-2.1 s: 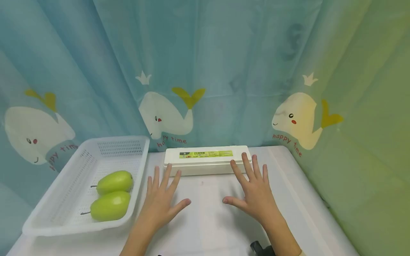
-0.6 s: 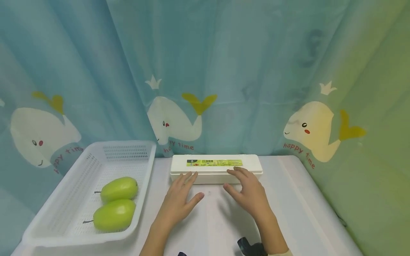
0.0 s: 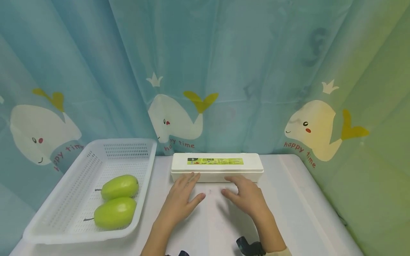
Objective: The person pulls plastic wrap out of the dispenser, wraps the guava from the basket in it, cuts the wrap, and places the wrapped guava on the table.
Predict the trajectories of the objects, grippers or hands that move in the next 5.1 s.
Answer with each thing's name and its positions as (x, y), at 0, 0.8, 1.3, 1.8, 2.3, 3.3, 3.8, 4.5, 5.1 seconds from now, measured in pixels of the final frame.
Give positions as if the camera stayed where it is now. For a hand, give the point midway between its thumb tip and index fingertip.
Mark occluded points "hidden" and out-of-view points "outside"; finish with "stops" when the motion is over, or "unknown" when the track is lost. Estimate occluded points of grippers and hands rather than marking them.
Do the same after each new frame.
right hand: (224, 185) (225, 182) (225, 181) (225, 181) (225, 179) (224, 177) (224, 176) (223, 174) (223, 171)

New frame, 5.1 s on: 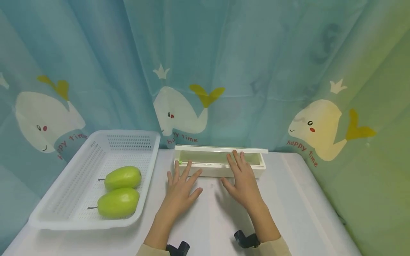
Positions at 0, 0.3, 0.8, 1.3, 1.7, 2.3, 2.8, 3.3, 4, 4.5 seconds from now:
left hand: (201, 180) (200, 178) (198, 161) (202, 154) (202, 148) (202, 143) (203, 145) (187, 150) (213, 159) (216, 162)
right hand: (225, 167) (225, 165) (227, 162) (227, 157) (228, 152) (225, 151) (225, 150) (231, 157) (224, 158) (224, 157)

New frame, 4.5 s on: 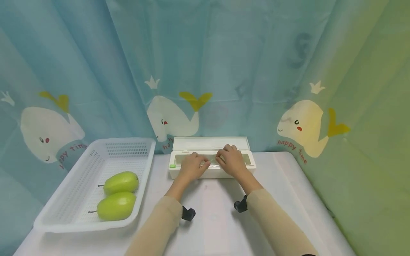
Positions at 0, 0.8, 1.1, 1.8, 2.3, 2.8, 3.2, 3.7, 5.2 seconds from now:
left hand: (208, 163) (205, 162) (204, 161) (191, 160) (186, 160) (184, 162) (184, 161) (184, 162) (181, 150)
right hand: (217, 158) (220, 160) (225, 163) (232, 163) (238, 159) (243, 157) (242, 156) (244, 155) (248, 151)

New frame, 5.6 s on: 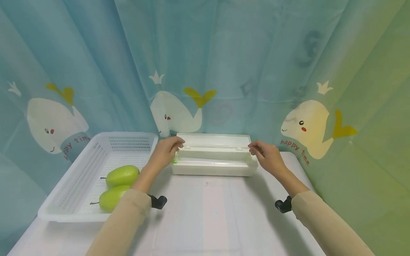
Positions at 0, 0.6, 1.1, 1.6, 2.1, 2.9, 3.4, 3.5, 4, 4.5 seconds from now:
clear plastic wrap sheet: (216, 154) (216, 152) (216, 151) (216, 150) (216, 148) (214, 147) (216, 147) stops
left hand: (181, 144) (180, 140) (180, 138) (179, 137) (178, 136) (175, 134) (177, 132) (177, 133) (176, 130) (175, 129)
right hand: (251, 148) (252, 145) (254, 144) (254, 142) (255, 140) (254, 135) (258, 135) (257, 136) (259, 134) (260, 132)

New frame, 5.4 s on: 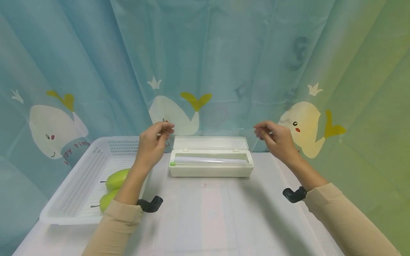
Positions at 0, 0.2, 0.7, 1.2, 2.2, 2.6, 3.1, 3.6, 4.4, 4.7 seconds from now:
clear plastic wrap sheet: (213, 144) (212, 143) (212, 142) (212, 140) (213, 136) (213, 134) (213, 133) (213, 132) (213, 139) (214, 149)
left hand: (171, 129) (170, 128) (169, 127) (168, 126) (165, 120) (165, 119) (162, 117) (161, 115) (162, 122) (160, 141)
right hand: (258, 129) (258, 129) (259, 124) (260, 122) (264, 114) (266, 111) (268, 110) (269, 108) (270, 118) (273, 136)

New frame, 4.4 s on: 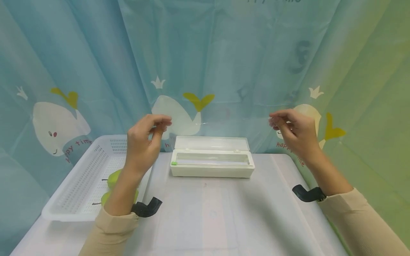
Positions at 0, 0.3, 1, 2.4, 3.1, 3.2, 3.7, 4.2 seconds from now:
clear plastic wrap sheet: (217, 139) (217, 148) (213, 188) (210, 206) stops
green guava: (106, 198) (106, 198) (106, 198) (106, 198) (106, 198) (106, 198) (106, 198) (122, 198)
left hand: (166, 121) (164, 139) (162, 202) (176, 238) (162, 207) (152, 201) (115, 193) (116, 194)
right hand: (273, 119) (275, 137) (265, 203) (241, 237) (222, 210) (214, 207) (165, 196) (132, 194)

